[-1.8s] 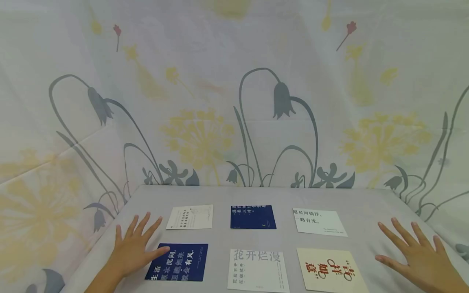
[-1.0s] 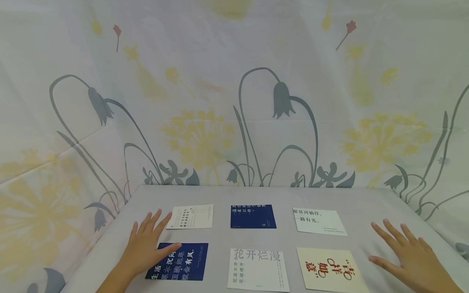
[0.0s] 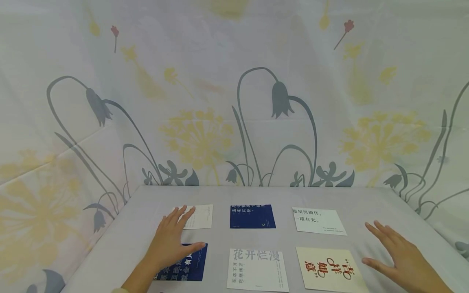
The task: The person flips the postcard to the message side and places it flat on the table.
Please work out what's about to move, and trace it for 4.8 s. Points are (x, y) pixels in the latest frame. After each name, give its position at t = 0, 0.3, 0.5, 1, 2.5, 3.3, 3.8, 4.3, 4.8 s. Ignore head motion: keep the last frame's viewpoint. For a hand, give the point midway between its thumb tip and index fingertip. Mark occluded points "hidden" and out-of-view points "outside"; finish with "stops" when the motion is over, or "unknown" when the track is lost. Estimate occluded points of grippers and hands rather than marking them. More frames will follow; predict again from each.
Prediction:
left hand: (202, 224) (210, 223) (215, 223) (227, 220) unknown
right hand: (364, 239) (362, 239) (360, 238) (355, 234) (342, 221) (335, 216) (330, 214) (327, 210) (327, 214)

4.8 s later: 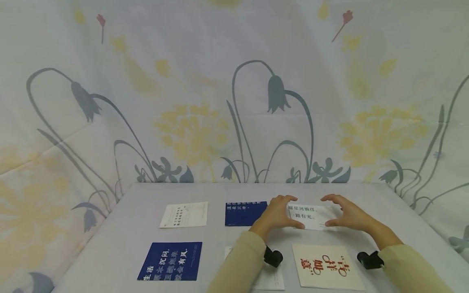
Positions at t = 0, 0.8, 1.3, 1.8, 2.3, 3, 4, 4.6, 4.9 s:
pale white postcard with two lines of dark text: (313, 217) (313, 218) (313, 216) (316, 214) (318, 207) (317, 201) (320, 203) stops
left hand: (302, 212) (298, 218) (296, 218) (295, 211) (296, 201) (293, 200) stops
right hand: (323, 211) (326, 223) (325, 218) (333, 212) (341, 202) (342, 201) (345, 199) (341, 201) (342, 203)

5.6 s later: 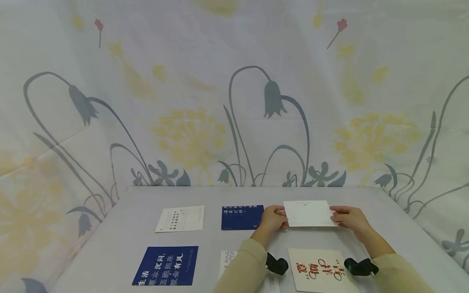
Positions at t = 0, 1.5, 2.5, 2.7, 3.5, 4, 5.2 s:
left hand: (288, 214) (286, 214) (292, 222) (292, 226) (298, 247) (301, 265) (302, 268)
right hand: (333, 212) (330, 215) (333, 220) (334, 223) (335, 241) (336, 256) (337, 267)

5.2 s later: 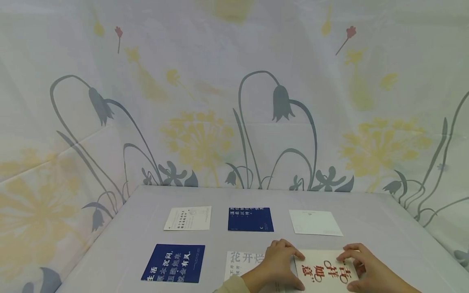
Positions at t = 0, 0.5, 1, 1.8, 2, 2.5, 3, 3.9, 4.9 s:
cream postcard with red calligraphy: (327, 271) (327, 266) (329, 260) (327, 253) (327, 251) (328, 249) (330, 250) (335, 256) (335, 261)
left hand: (307, 271) (306, 264) (306, 254) (300, 249) (300, 248) (300, 246) (302, 248) stops
right hand: (344, 271) (348, 262) (356, 251) (356, 249) (357, 248) (358, 250) (360, 249) (361, 253) (361, 258)

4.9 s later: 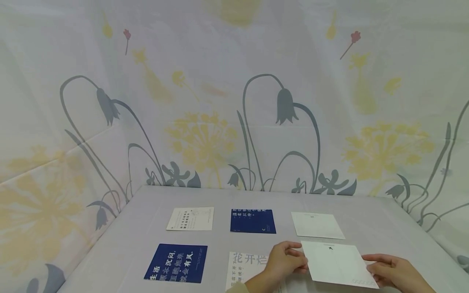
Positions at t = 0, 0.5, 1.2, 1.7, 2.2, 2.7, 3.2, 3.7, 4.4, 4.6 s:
cream postcard with red calligraphy: (337, 264) (338, 268) (338, 275) stops
left hand: (307, 252) (310, 261) (313, 268) (312, 264) (302, 253) (289, 245) (277, 237) (262, 231) (250, 225) (247, 223)
right hand: (363, 261) (363, 264) (365, 270) (364, 269) (356, 257) (343, 251) (328, 241) (317, 235) (302, 225) (299, 224)

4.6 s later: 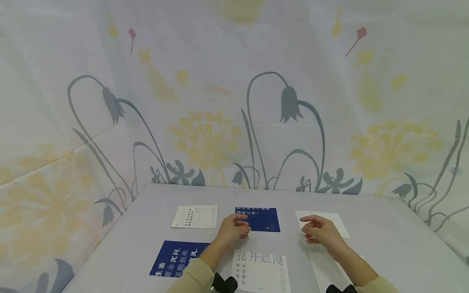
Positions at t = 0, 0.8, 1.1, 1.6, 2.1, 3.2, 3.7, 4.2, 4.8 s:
navy postcard with white text and small crescent moon: (257, 219) (257, 219) (257, 219) (257, 219) (258, 217) (257, 212) (258, 208) stops
left hand: (251, 222) (239, 212) (236, 210) (237, 209) (238, 213) (238, 208) stops
right hand: (303, 223) (292, 215) (287, 213) (283, 211) (282, 214) (282, 211) (283, 207) stops

